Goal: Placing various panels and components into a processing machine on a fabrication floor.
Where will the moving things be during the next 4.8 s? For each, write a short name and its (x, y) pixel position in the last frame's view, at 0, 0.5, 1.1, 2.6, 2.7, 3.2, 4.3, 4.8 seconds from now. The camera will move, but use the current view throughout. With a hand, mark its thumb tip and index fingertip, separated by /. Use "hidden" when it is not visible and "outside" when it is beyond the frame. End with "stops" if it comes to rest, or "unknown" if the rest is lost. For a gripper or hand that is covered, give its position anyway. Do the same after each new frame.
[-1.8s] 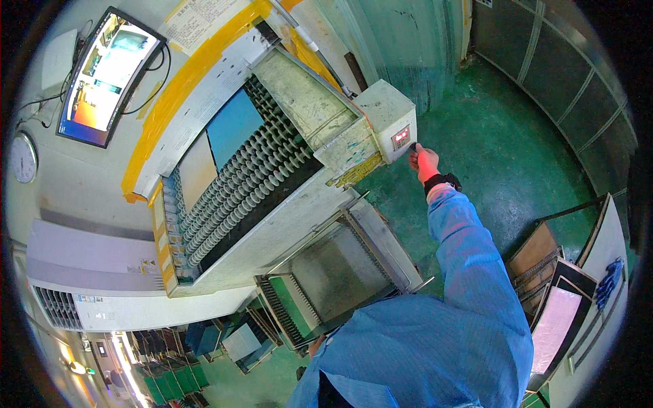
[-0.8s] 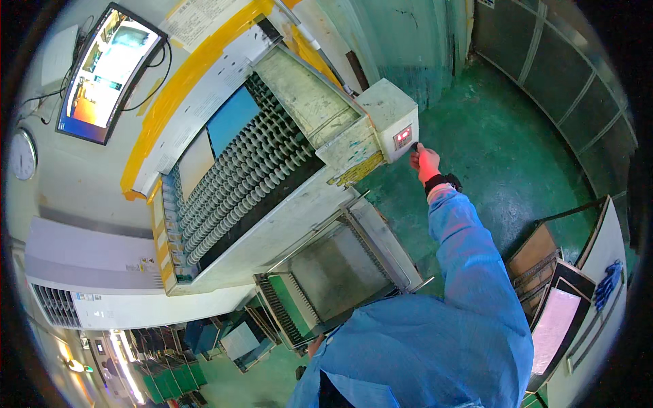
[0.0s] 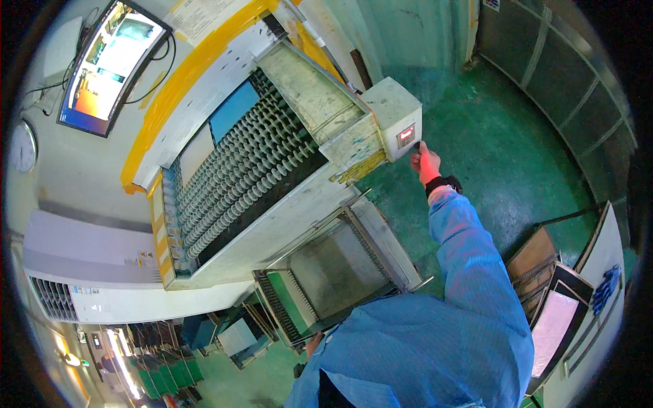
light blue panel: hidden hidden (315, 328) (319, 331) (319, 330) (320, 330) (280, 305) (235, 245)
light blue panel: hidden hidden hidden hidden hidden hidden (262, 267) (260, 217)
left hand: (321, 336)/(319, 333) (326, 330)/(328, 334) (326, 330)/(332, 331) (320, 335)/(327, 337) (321, 335)/(328, 339) (319, 336)/(328, 341) (304, 324)/(314, 322) (262, 312)/(269, 306)
right hand: (420, 143)/(418, 151) (346, 289)/(350, 284) (356, 322)/(345, 322) (358, 317)/(360, 312) (358, 315)/(360, 312) (357, 312)/(363, 307) (306, 292)/(312, 290) (252, 211)/(261, 201)

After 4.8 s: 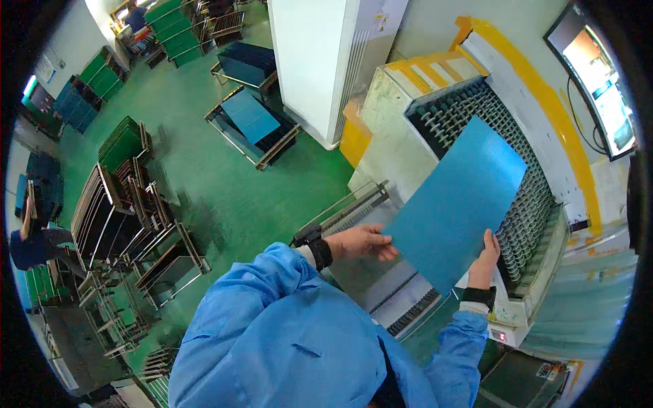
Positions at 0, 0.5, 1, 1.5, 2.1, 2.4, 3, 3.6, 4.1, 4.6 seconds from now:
light blue panel: (456, 202) (461, 176) (478, 148) (480, 142) (487, 134) (489, 129) (490, 132) hidden hidden hidden
light blue panel: (469, 221) (494, 213) (508, 201) (516, 207) (522, 199) (533, 183) stops
dark blue patterned panel: (250, 115) (250, 115) (250, 115) (250, 115) (250, 115) (250, 115) (250, 115) (250, 115) (252, 115) (250, 100)
left hand: (389, 238)/(394, 243) (406, 175)/(411, 179) (432, 139)/(434, 145) (431, 136)/(432, 141) (439, 141)/(439, 139) (425, 170)/(428, 167) (258, 133)/(260, 135) (253, 146)/(251, 151) (255, 146)/(253, 152) (247, 124)/(248, 125)
right hand: (490, 233)/(488, 233) (517, 230)/(513, 231) (473, 246)/(493, 236) (484, 241)/(503, 239) (493, 219)/(509, 217) (463, 173)/(479, 163) (479, 170)/(490, 167) (502, 211)/(509, 214) (506, 219)/(514, 221) (499, 223)/(506, 224)

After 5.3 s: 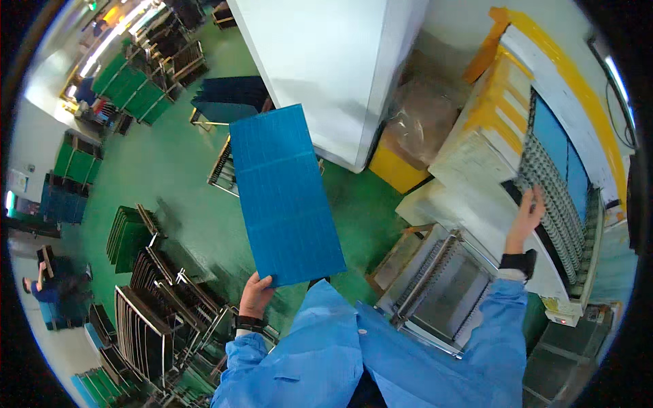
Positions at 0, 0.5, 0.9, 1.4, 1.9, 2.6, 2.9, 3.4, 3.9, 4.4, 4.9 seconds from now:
dark blue patterned panel: (286, 196) (430, 250) (516, 270) (556, 296) (551, 278) (552, 266) (556, 263) (565, 260) (563, 252) (560, 235) (577, 240)
light blue panel: hidden hidden hidden hidden hidden (450, 347) (451, 344) (482, 363) (511, 303) (526, 233) (571, 197)
left hand: (269, 277)/(272, 267) (357, 345)/(364, 329) (427, 339)/(437, 332) (464, 393)/(491, 374) (450, 355)/(461, 336) (424, 338)/(429, 328) (418, 333)/(418, 330) (447, 348)/(451, 346) (452, 338)/(454, 329) (505, 244)/(501, 234) (532, 257)/(538, 230)
right hand: (525, 195)/(532, 190) (446, 346)/(439, 329) (489, 323)/(484, 313) (516, 303)/(501, 315) (507, 301)/(488, 316) (554, 297)/(546, 299) (560, 294)/(554, 293) (568, 293)/(562, 292) (567, 286)/(564, 284) (567, 272)/(567, 268) (551, 280)/(566, 264)

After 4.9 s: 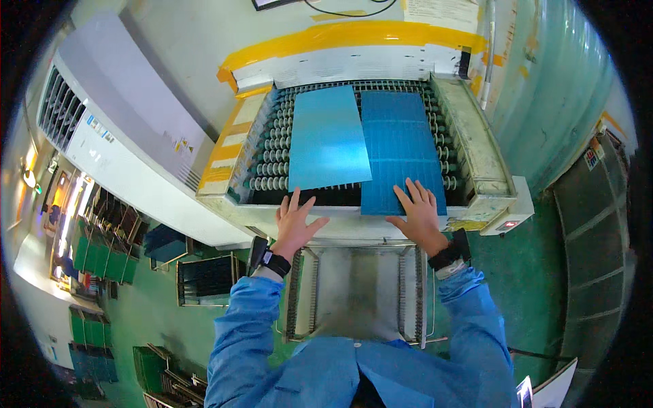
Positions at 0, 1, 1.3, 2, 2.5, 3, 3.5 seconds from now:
dark blue patterned panel: (400, 151) (390, 125) (391, 124) (376, 121) stops
light blue panel: (328, 138) (318, 128) (317, 127) (315, 134) stops
left hand: (325, 222)/(312, 198) (320, 187)/(311, 170) (324, 189)/(316, 170) (336, 322)/(332, 322) (375, 358)/(374, 354) (379, 356)/(378, 347) (353, 374)/(356, 371)
right hand: (392, 216)/(400, 186) (387, 180)/(393, 155) (387, 178)/(393, 155) (379, 256)/(378, 257) (389, 238)/(393, 240) (376, 273)/(378, 271) (381, 361)/(386, 368)

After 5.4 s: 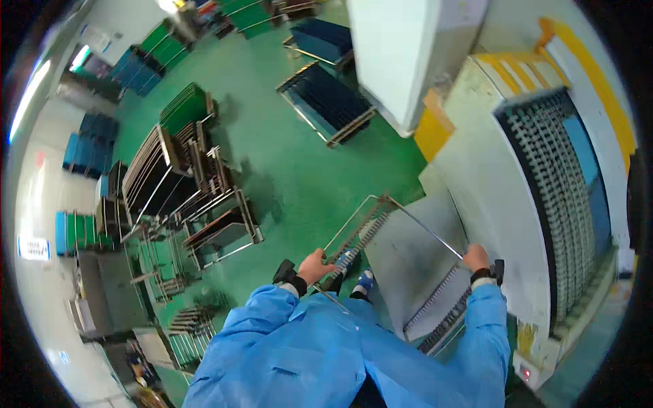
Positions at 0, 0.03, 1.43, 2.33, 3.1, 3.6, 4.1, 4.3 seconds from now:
slotted metal panel rack: (398, 273) (401, 272) (415, 254) (214, 259) (132, 319) (157, 346) (175, 359) (179, 362)
left hand: (335, 267)/(323, 258) (336, 267)/(323, 258) (347, 247)/(338, 247) (197, 308)/(207, 310) (173, 342)/(181, 340) (190, 336)/(192, 325) (165, 339)/(167, 334) (177, 358)/(179, 356)
right hand: (466, 256)/(469, 253) (467, 256)/(470, 253) (459, 288)/(479, 282) (244, 199)/(253, 204) (102, 294)/(105, 288) (136, 363)/(132, 356) (171, 366)/(168, 362) (172, 366)/(171, 363)

